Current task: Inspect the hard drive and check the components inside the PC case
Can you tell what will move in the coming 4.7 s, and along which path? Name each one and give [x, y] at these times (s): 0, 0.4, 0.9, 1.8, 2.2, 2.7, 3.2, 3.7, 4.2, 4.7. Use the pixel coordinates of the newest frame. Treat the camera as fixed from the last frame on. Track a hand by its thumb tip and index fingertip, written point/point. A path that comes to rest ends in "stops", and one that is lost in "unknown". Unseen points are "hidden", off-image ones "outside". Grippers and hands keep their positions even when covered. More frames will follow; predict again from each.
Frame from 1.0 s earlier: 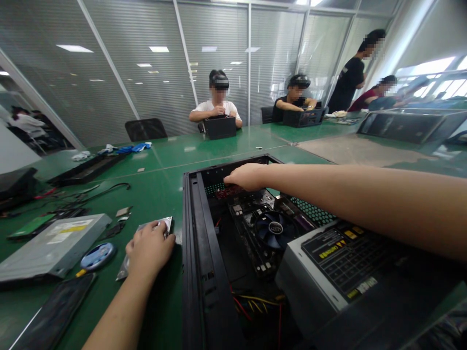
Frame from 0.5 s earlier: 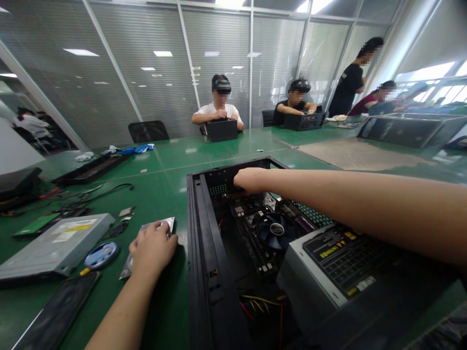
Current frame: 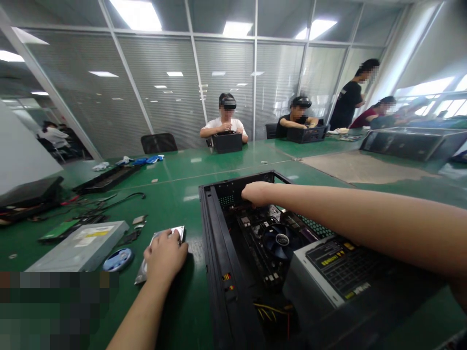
black open PC case: [296, 264] [296, 264] [258, 216] [230, 181] stops
silver hard drive: [161, 254] [161, 254] [161, 254] [161, 254] [163, 252] [200, 244] [229, 248] [234, 243] stops
left hand: [181, 242]/[181, 236] [180, 245]/[180, 237] [182, 245]/[173, 237] [182, 243]/[169, 235] [182, 241]/[158, 234] [212, 235]/[184, 219] [210, 233]/[206, 225] [220, 236]/[219, 226] [214, 232]/[207, 220] [214, 237]/[209, 221]
right hand: [257, 208]/[250, 202] [259, 228]/[249, 214] unknown

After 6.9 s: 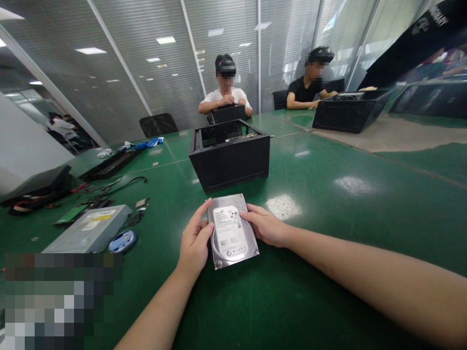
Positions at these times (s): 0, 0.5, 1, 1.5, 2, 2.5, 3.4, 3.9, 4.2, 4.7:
left hand: [212, 224]/[209, 203] [214, 222]/[210, 203] [213, 221]/[211, 203] [214, 221]/[211, 203] [215, 222]/[212, 204] [216, 223]/[213, 205] [215, 222]/[212, 204] [214, 224]/[211, 205] [216, 230]/[211, 204] [214, 236]/[212, 203]
right hand: [240, 215]/[234, 212] [239, 217]/[233, 211] [239, 222]/[232, 211] [239, 222]/[233, 214] [238, 212]/[232, 215] [240, 213]/[233, 217] [240, 226]/[231, 216] [240, 223]/[231, 214] [239, 218]/[231, 214] [241, 221]/[232, 215]

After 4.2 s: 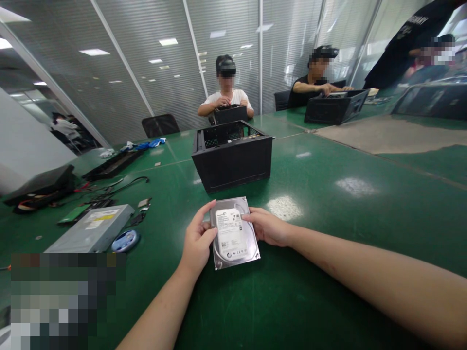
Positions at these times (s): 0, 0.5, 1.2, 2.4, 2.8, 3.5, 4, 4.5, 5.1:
right hand: [241, 218]/[233, 214] [243, 221]/[234, 215] [244, 235]/[234, 216] [244, 236]/[235, 216] [245, 236]/[235, 216] [246, 236]/[236, 217] [246, 237]/[235, 217] [246, 237]/[235, 217] [243, 233]/[235, 216]

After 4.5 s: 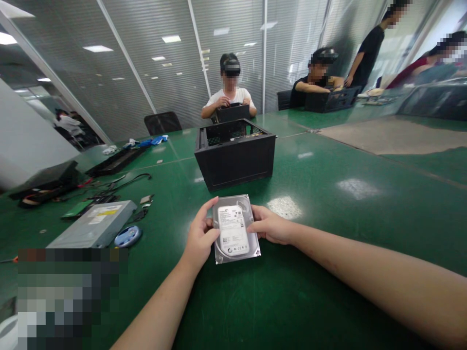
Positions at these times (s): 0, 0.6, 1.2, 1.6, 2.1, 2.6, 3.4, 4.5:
right hand: [248, 234]/[236, 215] [244, 231]/[236, 214] [245, 218]/[237, 207] [245, 219]/[237, 207] [245, 222]/[237, 209] [245, 224]/[237, 209] [246, 223]/[237, 209] [247, 220]/[238, 207]

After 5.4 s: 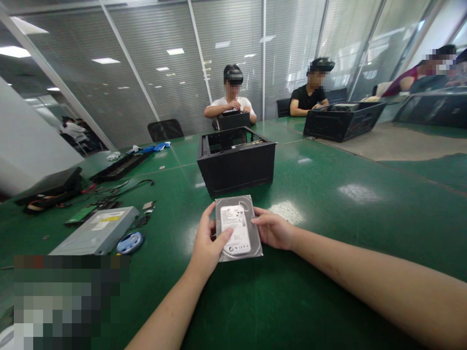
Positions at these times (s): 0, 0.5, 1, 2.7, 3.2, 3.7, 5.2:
silver hard drive: [238, 227] [236, 229] [231, 229] [209, 223] [210, 224] [211, 224] [181, 227]
left hand: [232, 228]/[215, 205] [233, 229]/[215, 205] [247, 241]/[219, 206] [188, 218]/[221, 206] [191, 218]/[221, 206] [191, 218]/[222, 206] [197, 224]/[176, 209]
right hand: [252, 224]/[239, 210] [248, 224]/[238, 212] [246, 233]/[236, 222] unknown

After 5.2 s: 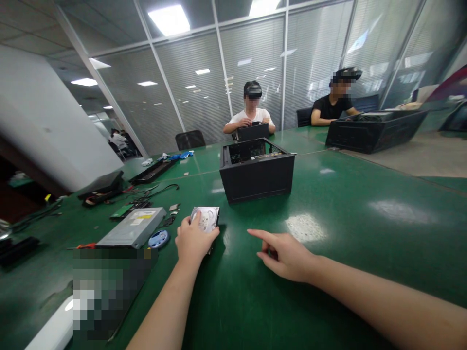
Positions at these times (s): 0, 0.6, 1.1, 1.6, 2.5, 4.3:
black open PC case: [257, 171] [257, 171] [257, 171] [256, 175] [316, 268] [316, 268]
silver hard drive: [203, 228] [196, 234] stops
right hand: [263, 256]/[248, 233] [266, 241]/[258, 222] [250, 173]/[252, 160] [247, 178]/[256, 165] [333, 299]/[316, 253] [276, 210]/[272, 199]

